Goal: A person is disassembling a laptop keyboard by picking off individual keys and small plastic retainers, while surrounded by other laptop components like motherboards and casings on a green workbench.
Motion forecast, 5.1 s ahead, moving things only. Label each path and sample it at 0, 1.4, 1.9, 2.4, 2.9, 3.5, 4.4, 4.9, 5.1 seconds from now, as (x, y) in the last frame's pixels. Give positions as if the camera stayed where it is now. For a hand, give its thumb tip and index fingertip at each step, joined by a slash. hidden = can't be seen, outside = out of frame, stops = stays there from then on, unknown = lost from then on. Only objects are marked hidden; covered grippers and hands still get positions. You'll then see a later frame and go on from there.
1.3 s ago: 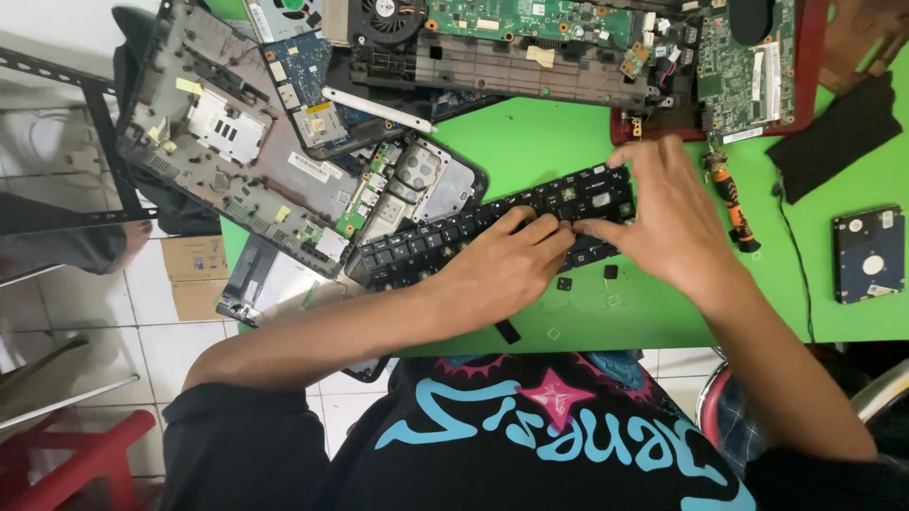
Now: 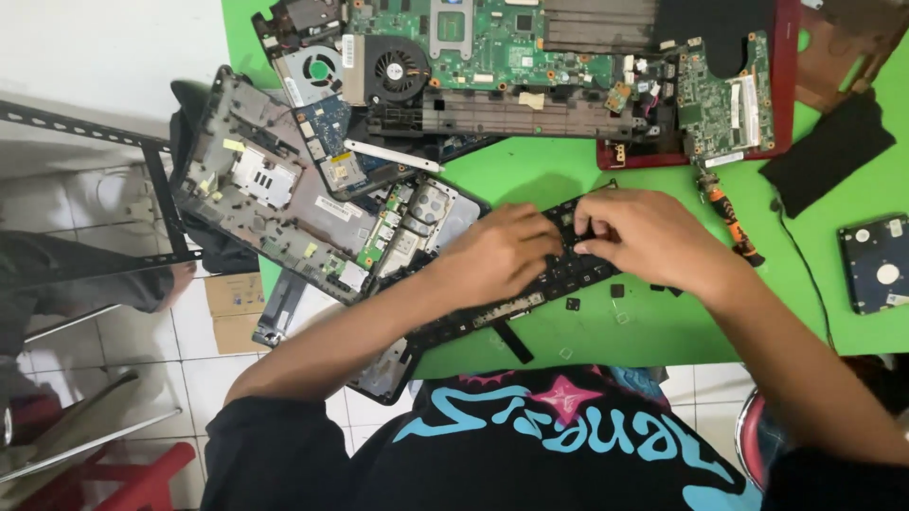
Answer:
left hand: (545, 257)/(554, 255) (563, 257)/(558, 257) (553, 256)/(558, 254) (552, 258)/(557, 258) (555, 260)/(563, 250) (567, 268)/(573, 261) (562, 265)/(567, 267) (574, 246)/(569, 252) (575, 259)/(581, 247)
right hand: (592, 253)/(592, 234) (588, 244)/(573, 225) (589, 246)/(582, 224) (590, 245)/(577, 224) (590, 251)/(585, 226) (588, 248)/(597, 214) (588, 235)/(593, 214) (677, 303)/(676, 273) (667, 306)/(669, 277)

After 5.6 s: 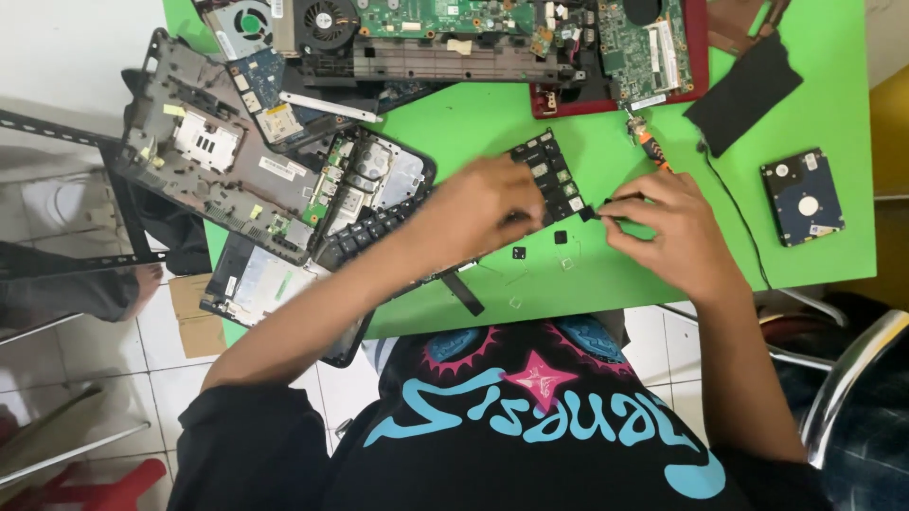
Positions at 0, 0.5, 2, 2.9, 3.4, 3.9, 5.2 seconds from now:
wide black keycap: (605, 209) (569, 198) (588, 208) (538, 152) (524, 150) stops
left hand: (533, 237)/(528, 227) (520, 221)/(524, 215) (493, 204)/(499, 193) (468, 160)/(472, 158) (468, 159)/(470, 157) (468, 161)/(472, 158) (519, 163)/(511, 149)
right hand: (605, 221)/(605, 216) (570, 203)/(563, 201) (598, 201)/(595, 194) (551, 161)/(540, 149) (539, 158)/(532, 143) (552, 149)/(530, 132) (541, 153)/(530, 143)

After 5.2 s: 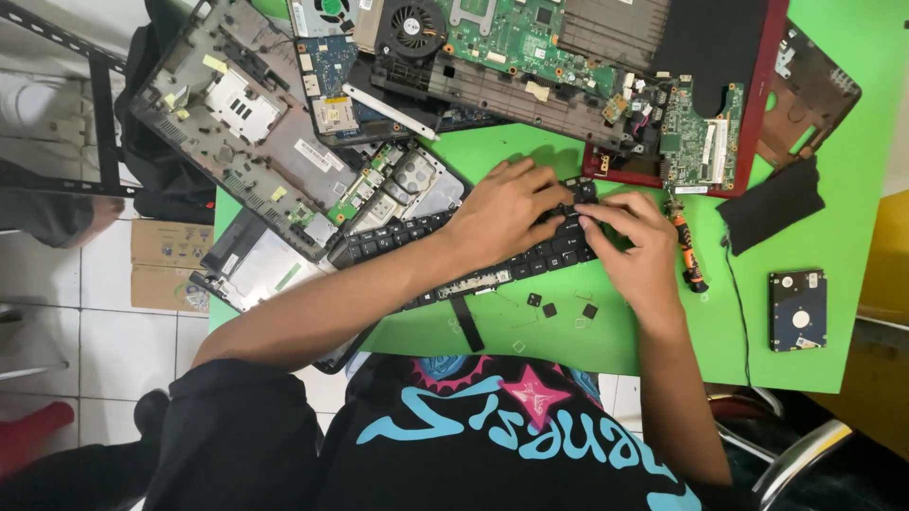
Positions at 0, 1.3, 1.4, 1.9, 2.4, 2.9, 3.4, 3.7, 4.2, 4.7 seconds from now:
left hand: (562, 220)/(558, 204) (555, 223)/(578, 206) (557, 227)/(578, 205) (553, 219)/(568, 205) (555, 216)/(555, 202) (549, 214)/(552, 203) (548, 222)/(556, 216) (552, 228)/(556, 231) (553, 225)/(553, 222) (546, 201)/(557, 195)
right hand: (586, 216)/(580, 205) (589, 219)/(589, 204) (587, 219)/(587, 205) (591, 219)/(586, 207) (579, 217)/(584, 208) (578, 220)/(583, 215) (574, 231)/(583, 231) (569, 232)/(589, 233) (580, 217)/(588, 215) (569, 206)/(576, 210)

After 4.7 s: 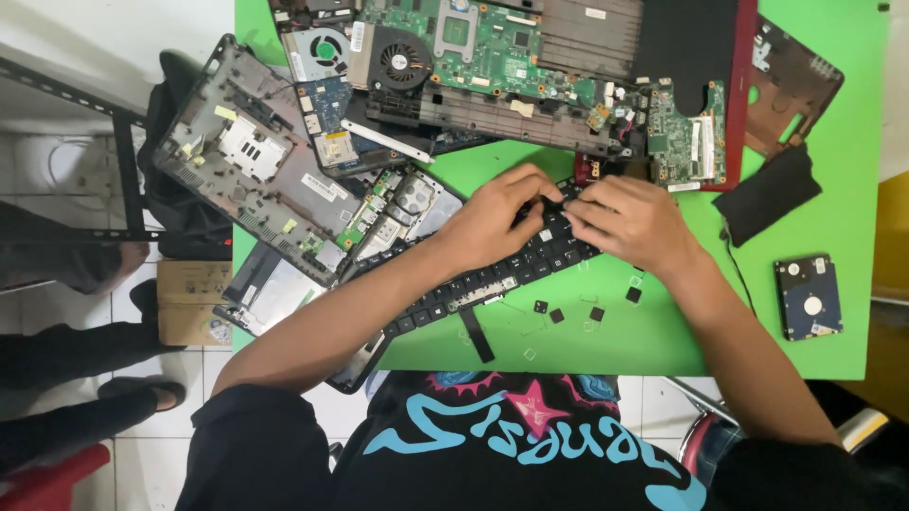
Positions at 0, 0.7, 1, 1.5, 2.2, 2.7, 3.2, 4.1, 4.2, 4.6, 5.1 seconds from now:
wide black keycap: (560, 207) (560, 214) (561, 216) (612, 179) (577, 206) (567, 211) (561, 208) (568, 210) (568, 213) (575, 212) (567, 219)
left hand: (543, 207)/(553, 201) (563, 227)/(567, 205) (561, 226)/(563, 206) (547, 193)/(555, 184) (559, 214)/(570, 199) (559, 213)/(561, 203) (555, 214)/(559, 212) (561, 216)/(563, 206) (562, 220)/(562, 210) (552, 229)/(559, 196) (553, 229)/(554, 207)
right hand: (567, 211)/(573, 214) (575, 212)/(568, 220) (577, 210)/(572, 221) (632, 176)/(624, 182) (591, 201)/(589, 207) (574, 208)/(567, 212) (567, 219)/(566, 201) (580, 221)/(576, 200) (579, 220)/(575, 205) (593, 220)/(586, 205) (581, 226)/(575, 210)

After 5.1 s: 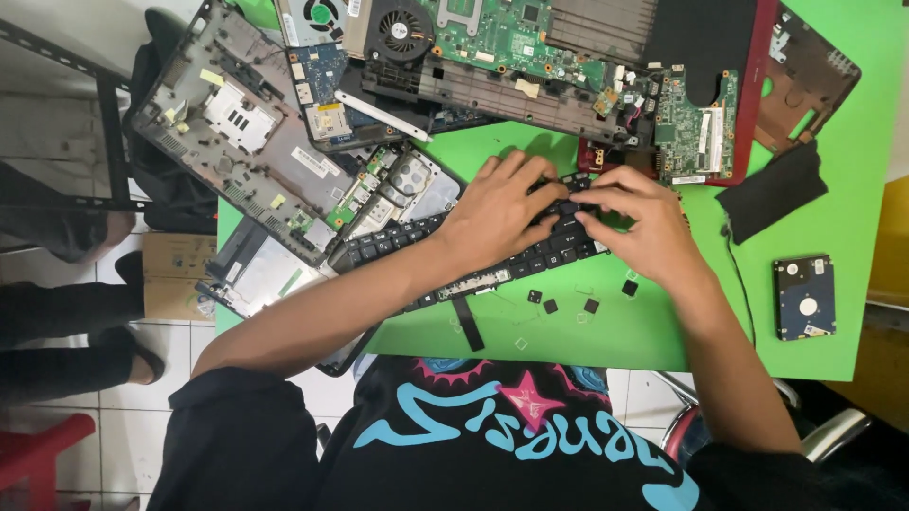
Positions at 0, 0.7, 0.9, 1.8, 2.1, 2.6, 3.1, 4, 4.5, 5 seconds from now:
left hand: (552, 219)/(554, 196) (554, 217)/(553, 194) (554, 215)/(553, 198) (561, 218)/(556, 222) (563, 221)/(559, 221) (568, 231)/(565, 222) (561, 229)/(565, 220) (555, 233)/(566, 217) (555, 235)/(565, 223) (550, 226)/(557, 226)
right hand: (581, 217)/(576, 200) (578, 211)/(580, 200) (580, 212)/(581, 207) (580, 225)/(589, 222) (578, 227)/(586, 220) (578, 220)/(582, 214) (583, 216)/(580, 205) (585, 217)/(580, 203) (576, 220)/(579, 212) (569, 216)/(581, 223)

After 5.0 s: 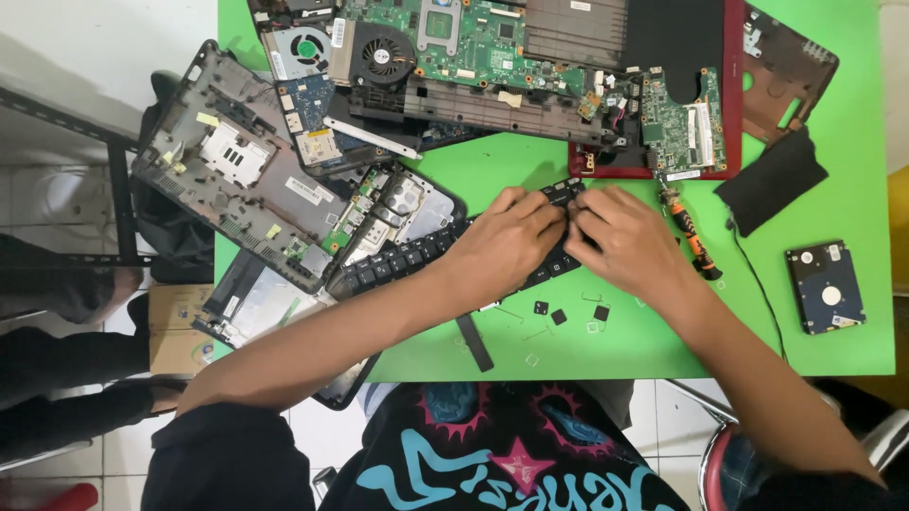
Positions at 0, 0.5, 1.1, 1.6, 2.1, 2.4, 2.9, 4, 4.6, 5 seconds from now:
left hand: (548, 232)/(555, 232) (553, 237)/(567, 225) (550, 238)/(561, 225) (549, 237)/(562, 223) (548, 235)/(563, 217) stops
right hand: (567, 223)/(580, 229) (576, 224)/(584, 225) (594, 207)/(583, 206) (587, 213)/(580, 209) (581, 216)/(576, 211) (578, 221)/(579, 222) (572, 222)/(579, 225) (590, 203)/(579, 207) (592, 205)/(581, 207) (581, 214)/(582, 217)

